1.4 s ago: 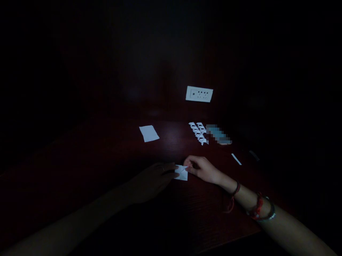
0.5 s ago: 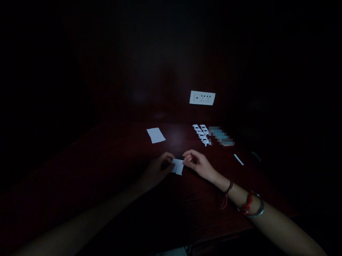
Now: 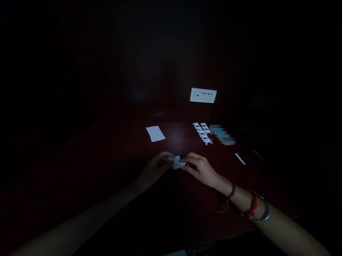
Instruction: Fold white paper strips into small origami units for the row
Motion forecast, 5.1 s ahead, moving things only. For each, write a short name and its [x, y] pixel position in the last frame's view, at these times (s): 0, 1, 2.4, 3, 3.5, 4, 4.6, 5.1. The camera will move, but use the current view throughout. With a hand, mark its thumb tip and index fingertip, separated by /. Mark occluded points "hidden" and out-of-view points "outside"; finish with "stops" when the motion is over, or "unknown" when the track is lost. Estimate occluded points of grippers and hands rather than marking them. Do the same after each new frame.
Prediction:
small folded white paper: [177, 162] [176, 171] [181, 171] [182, 169] [181, 171] [178, 173] [177, 174] [180, 165]
left hand: [174, 161]/[175, 158] [171, 175]/[177, 171] [171, 177]/[178, 172] [169, 180]/[177, 172] [163, 181]/[178, 175] [161, 175]/[174, 173] [171, 182]/[177, 179] [175, 173]/[177, 174]
right hand: [183, 169]/[179, 164] [183, 174]/[179, 173] [188, 168]/[183, 165] [189, 162]/[186, 163] [186, 163]/[185, 164] [191, 171]/[190, 173] [187, 163]/[182, 163] [185, 163]/[183, 153]

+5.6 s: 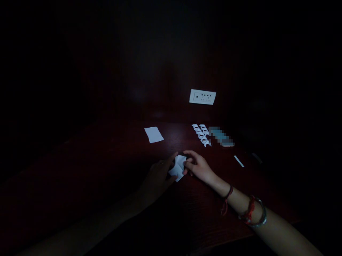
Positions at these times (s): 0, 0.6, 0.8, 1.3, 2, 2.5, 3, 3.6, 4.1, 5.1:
right hand: [185, 163]/[182, 153] [184, 163]/[181, 153] [185, 163]/[183, 153] [184, 164]/[183, 152] [183, 162]/[182, 157] [185, 164]/[182, 154] [186, 163]/[183, 153] [186, 166]/[181, 155] [187, 165]/[183, 154] [184, 169]/[179, 163]

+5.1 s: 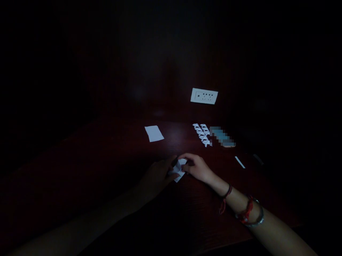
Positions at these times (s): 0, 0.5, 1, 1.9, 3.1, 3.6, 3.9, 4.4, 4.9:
small folded white paper: [179, 170] [179, 172] [177, 173] [176, 168] [175, 162] [176, 167] [177, 169] stops
left hand: [177, 175]/[178, 157] [180, 170]/[178, 158] [171, 169]/[176, 168] [171, 166]/[174, 157] [168, 161]/[172, 155] [171, 163]/[172, 161] [173, 164]/[172, 159] [172, 165]/[174, 158] [171, 164]/[173, 161]
right hand: [183, 168]/[177, 161] [179, 161]/[180, 163] [179, 164]/[176, 170] [180, 165]/[176, 160] [179, 159]/[176, 162] [179, 160]/[177, 162] [181, 159]/[181, 165] [179, 168]/[176, 160] [180, 169]/[177, 157]

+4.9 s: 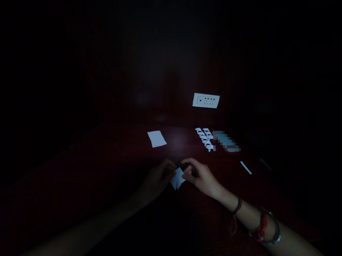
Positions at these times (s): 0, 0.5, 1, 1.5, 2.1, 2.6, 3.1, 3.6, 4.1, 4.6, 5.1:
small folded white paper: [178, 178] [177, 179] [180, 181] [183, 182] [180, 185] [183, 185] [184, 184] [180, 184] [180, 183] [180, 183] [182, 187]
left hand: [175, 172]/[176, 168] [177, 175]/[177, 166] [179, 175]/[178, 166] [176, 176]/[177, 166] [171, 188]/[183, 186] [168, 192]/[184, 185] [172, 192]/[184, 186] [167, 190]/[182, 185] [167, 188]/[181, 184] [166, 188]/[181, 184] [160, 188]/[182, 187]
right hand: [184, 177]/[181, 164] [184, 177]/[182, 169] [184, 174]/[181, 172] [187, 175]/[185, 173] [189, 190]/[182, 187] [186, 177]/[185, 179] [187, 176]/[187, 178] [189, 185]/[183, 187] [190, 185]/[182, 185] [191, 185]/[184, 187] [200, 185]/[194, 188]

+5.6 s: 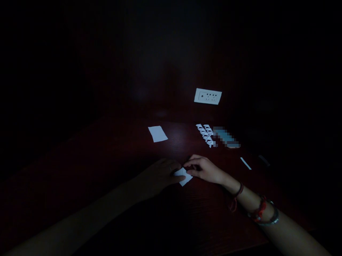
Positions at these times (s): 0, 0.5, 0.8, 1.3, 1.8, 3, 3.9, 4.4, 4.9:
left hand: [174, 181]/[187, 179] [173, 181]/[186, 178] [169, 181]/[184, 179] [166, 178]/[183, 176] [166, 178]/[183, 175] [162, 176]/[182, 175] [170, 180]/[185, 176] [167, 178]/[183, 174] [165, 177]/[182, 172]
right hand: [188, 173]/[183, 168] [185, 171]/[182, 164] [189, 174]/[184, 175] [192, 178]/[186, 180] [193, 176]/[186, 178] [196, 175]/[191, 176] [189, 174]/[189, 172] [191, 174]/[189, 176] [189, 177]/[186, 179]

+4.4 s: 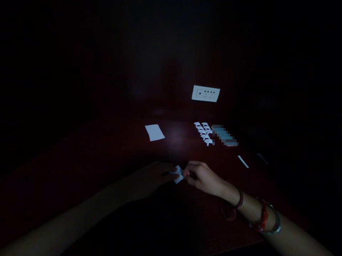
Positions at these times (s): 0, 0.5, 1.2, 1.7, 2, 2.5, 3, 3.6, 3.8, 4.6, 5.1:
left hand: [163, 181]/[180, 178] [160, 180]/[178, 175] [161, 181]/[179, 177] [159, 179]/[179, 178] [159, 179]/[179, 178] [159, 179]/[178, 179] [158, 181]/[180, 178] [160, 181]/[181, 178] [160, 182]/[181, 179] [159, 182]/[182, 176] [155, 179]/[179, 176]
right hand: [187, 178]/[186, 179] [186, 181]/[182, 182] [184, 184]/[183, 187] [189, 181]/[182, 182] [187, 183]/[182, 182] [189, 186]/[186, 186] [186, 177]/[183, 178] [187, 172]/[186, 175] [187, 172]/[186, 174] [186, 170]/[185, 172] [189, 175]/[182, 176]

